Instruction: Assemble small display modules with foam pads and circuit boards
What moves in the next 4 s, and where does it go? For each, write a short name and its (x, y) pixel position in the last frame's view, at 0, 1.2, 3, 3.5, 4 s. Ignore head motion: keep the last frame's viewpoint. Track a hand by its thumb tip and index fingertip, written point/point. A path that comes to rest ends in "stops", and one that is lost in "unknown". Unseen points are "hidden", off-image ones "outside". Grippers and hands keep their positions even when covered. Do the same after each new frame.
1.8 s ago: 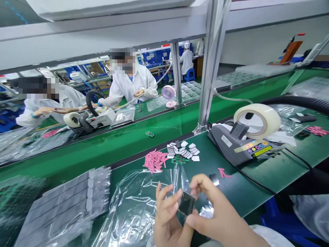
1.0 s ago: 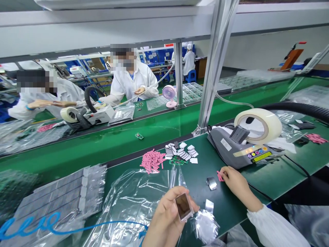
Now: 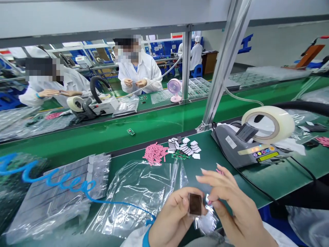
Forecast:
small square display module: (195, 204) (186, 198) hidden hidden (196, 227)
pink foam strip: (210, 202) (190, 207) hidden hidden (199, 241)
left hand: (189, 194)/(204, 197) (181, 196)/(190, 186) unknown
right hand: (214, 200)/(208, 206) (204, 169)/(202, 167) unknown

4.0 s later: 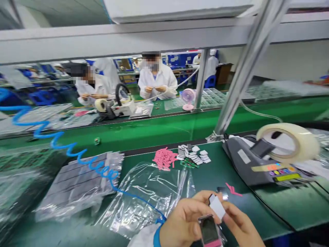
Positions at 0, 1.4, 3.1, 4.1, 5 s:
small square display module: (209, 231) (210, 205) hidden (219, 200) (192, 200)
white square backing pad: (217, 207) (211, 203) hidden hidden hidden
left hand: (203, 232)/(222, 225) (212, 213)/(210, 193) unknown
right hand: (226, 209)/(217, 215) (225, 209)/(214, 208) (284, 175)/(278, 173) (222, 196)/(223, 207) (195, 188)/(194, 188)

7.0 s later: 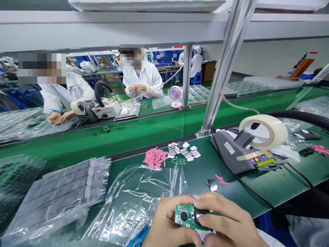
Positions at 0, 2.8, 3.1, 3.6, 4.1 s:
empty clear plastic bag: (139, 202) (143, 215) (137, 225) (139, 212) (133, 227)
left hand: outside/(200, 208) (119, 176)/(119, 172) (147, 244)/(144, 214) (143, 219)/(143, 200) (122, 232)/(129, 207)
right hand: (207, 237)/(201, 222) (190, 214)/(178, 201) (184, 216)/(180, 228) (176, 223)/(168, 213) (204, 236)/(198, 198)

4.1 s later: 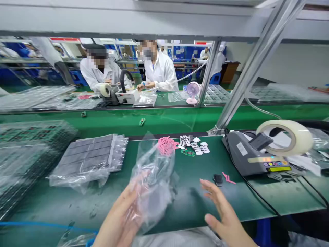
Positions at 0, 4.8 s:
left hand: (143, 185)/(146, 173) (95, 178)/(100, 160)
right hand: (206, 210)/(204, 182) (111, 222)/(102, 223)

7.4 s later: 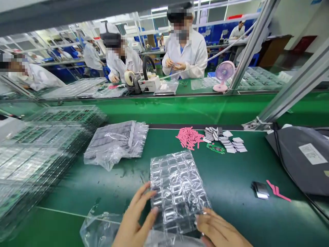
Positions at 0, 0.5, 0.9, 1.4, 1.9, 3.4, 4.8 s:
film-wrapped clear compartment tray: (177, 192) (179, 189) (181, 188) (182, 192) (182, 191) (184, 194) (185, 192)
left hand: (157, 211)/(158, 192) (160, 216)/(172, 214) (163, 212)/(167, 202) (195, 234)/(197, 235) (205, 233)/(206, 238) (201, 240)/(197, 239) (192, 236)/outside

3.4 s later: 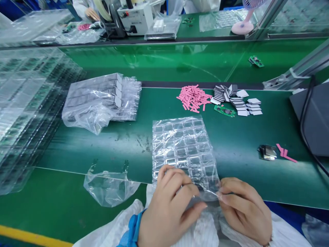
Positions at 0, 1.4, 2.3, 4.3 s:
film-wrapped clear compartment tray: (184, 158) (186, 156) (189, 162) (188, 176)
left hand: (202, 199)/(199, 199) (193, 196)/(192, 214) (201, 202)/(205, 213) (208, 197)/(201, 208)
right hand: (225, 193)/(219, 201) (208, 192)/(210, 203) (223, 206)/(219, 219) unknown

